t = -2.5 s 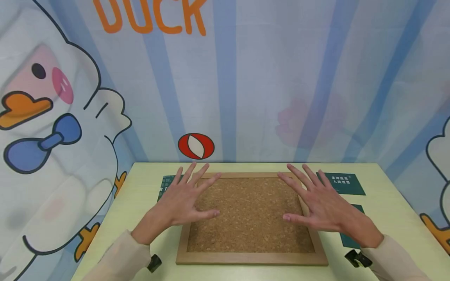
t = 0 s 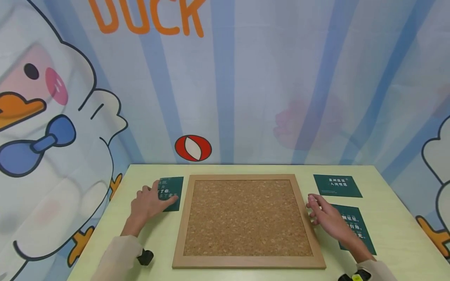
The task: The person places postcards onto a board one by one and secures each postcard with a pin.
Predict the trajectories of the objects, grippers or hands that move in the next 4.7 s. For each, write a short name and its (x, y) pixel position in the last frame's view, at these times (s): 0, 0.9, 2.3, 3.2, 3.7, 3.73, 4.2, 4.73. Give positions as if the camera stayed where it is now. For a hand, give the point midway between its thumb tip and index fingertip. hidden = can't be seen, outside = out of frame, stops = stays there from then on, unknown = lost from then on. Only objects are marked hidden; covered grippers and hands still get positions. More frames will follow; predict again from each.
green portrait postcard with white text: (168, 194) (167, 196) (186, 188) (205, 199) stops
left hand: (171, 186) (169, 187) (186, 178) (204, 186) (205, 188) stops
right hand: (300, 192) (299, 205) stops

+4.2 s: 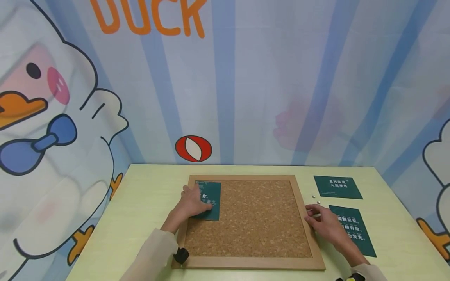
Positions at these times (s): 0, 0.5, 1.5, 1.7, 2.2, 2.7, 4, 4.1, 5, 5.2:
small silver pin: hidden hidden hidden hidden hidden hidden (324, 213) (322, 212) (290, 183) (278, 176)
right hand: (299, 206) (299, 206) (299, 206) (299, 206) (299, 207) (305, 201) (309, 207) (308, 205) (282, 179) (272, 174)

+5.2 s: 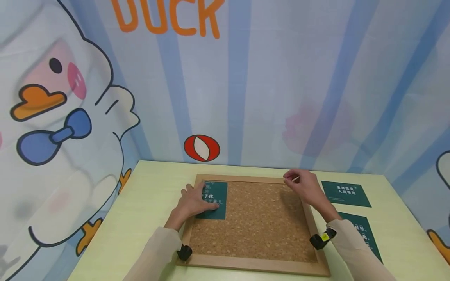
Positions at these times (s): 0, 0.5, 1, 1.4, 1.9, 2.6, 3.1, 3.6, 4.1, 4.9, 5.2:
small silver pin: (285, 179) (258, 171) (236, 177) (229, 181) (226, 185) stops
right hand: (279, 176) (254, 170) (234, 174) (227, 178) (225, 181) (224, 180) (227, 179) (227, 178) (228, 180) (236, 170) (253, 160)

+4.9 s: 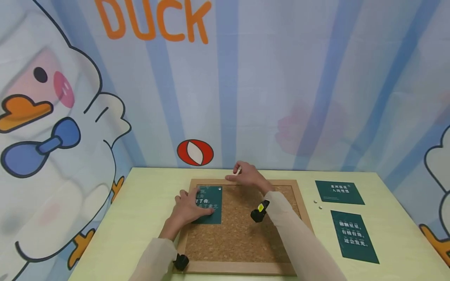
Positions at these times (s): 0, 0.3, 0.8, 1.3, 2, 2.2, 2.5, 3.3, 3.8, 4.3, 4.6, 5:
green landscape postcard with white text: (340, 192) (340, 192) (340, 192) (340, 192) (340, 192) (340, 192) (340, 191) (339, 188) (335, 175) (312, 168) (296, 171) (274, 180)
left hand: (207, 194) (207, 194) (207, 194) (204, 191) (196, 198) stops
right hand: (230, 173) (247, 163) (289, 154) (324, 162) (337, 181) (338, 187) (339, 189) (336, 184) (332, 172) (311, 167) (296, 170) (276, 177)

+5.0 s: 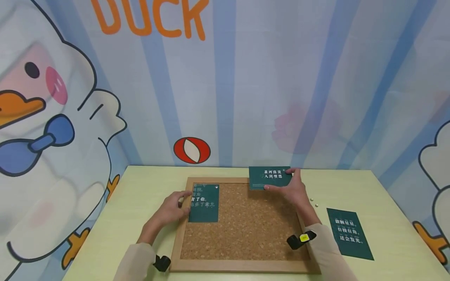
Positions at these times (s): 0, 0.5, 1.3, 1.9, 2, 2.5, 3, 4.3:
green landscape postcard with white text: (271, 178) (250, 192) (240, 196) stops
left hand: (193, 196) (193, 196) (193, 196) (194, 194) (196, 191) (203, 183) (216, 179) (225, 183)
right hand: (273, 175) (253, 186) (242, 192) stops

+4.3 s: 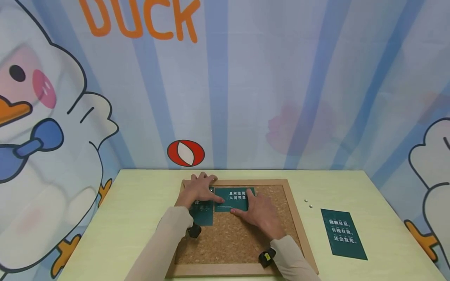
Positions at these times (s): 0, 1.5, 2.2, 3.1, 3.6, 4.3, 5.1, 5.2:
small silver pin: (311, 206) hidden (310, 207) (308, 207) (295, 194) (266, 186) (252, 188) (252, 188)
right hand: (238, 195) (267, 186) (303, 198) (302, 200) (289, 188) (262, 182) (249, 184) (249, 184)

